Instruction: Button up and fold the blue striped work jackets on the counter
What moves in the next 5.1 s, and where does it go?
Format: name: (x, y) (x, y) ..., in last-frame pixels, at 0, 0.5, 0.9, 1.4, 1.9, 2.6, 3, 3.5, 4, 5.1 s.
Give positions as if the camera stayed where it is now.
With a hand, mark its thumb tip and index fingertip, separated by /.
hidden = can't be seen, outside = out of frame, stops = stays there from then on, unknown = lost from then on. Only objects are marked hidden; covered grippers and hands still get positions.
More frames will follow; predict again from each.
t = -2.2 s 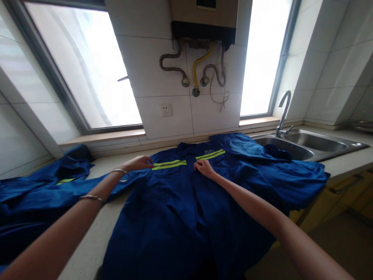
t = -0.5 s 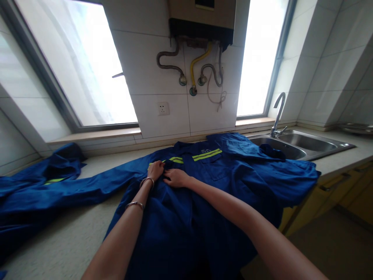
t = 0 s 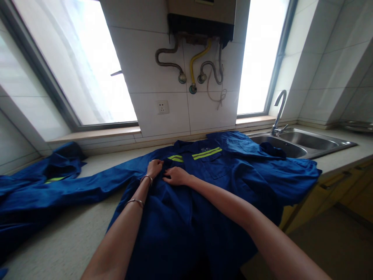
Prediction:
left hand: (162, 161)/(162, 165) (161, 158)/(159, 158) (191, 163)/(193, 160) (211, 179)/(213, 172) (208, 172)/(211, 175) (184, 161)/(185, 159) unknown
right hand: (163, 181)/(164, 180) (176, 160)/(172, 156) (208, 160)/(207, 159) (210, 156)/(209, 158) (210, 151)/(210, 154) (207, 152)/(211, 157) (182, 163)/(184, 158) (183, 160)/(186, 158) (186, 157)/(185, 159) (191, 157)/(190, 160)

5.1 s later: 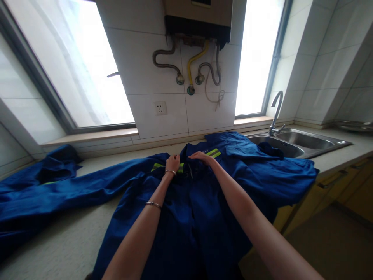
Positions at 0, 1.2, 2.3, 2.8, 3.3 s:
blue work jacket with yellow stripes: (188, 208) (188, 208) (187, 192) (188, 204) (189, 200)
left hand: (179, 156)/(180, 161) (184, 162)/(182, 163) (158, 114)/(162, 118) unknown
right hand: (190, 159)/(189, 162) (196, 158)/(199, 158) unknown

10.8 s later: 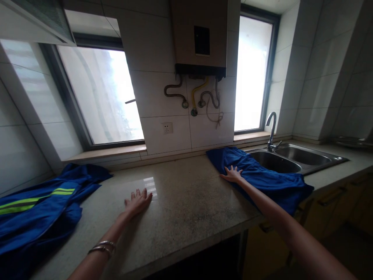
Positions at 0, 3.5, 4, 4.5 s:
blue work jacket with yellow stripes: (262, 177) (186, 175) (180, 171) (190, 228)
left hand: (151, 193)/(146, 189) (157, 172)/(152, 171) (124, 161)/(127, 164) (119, 235)/(131, 232)
right hand: (222, 174)/(226, 167) (213, 162)/(217, 158) (238, 149)/(234, 149) (286, 241)/(277, 241)

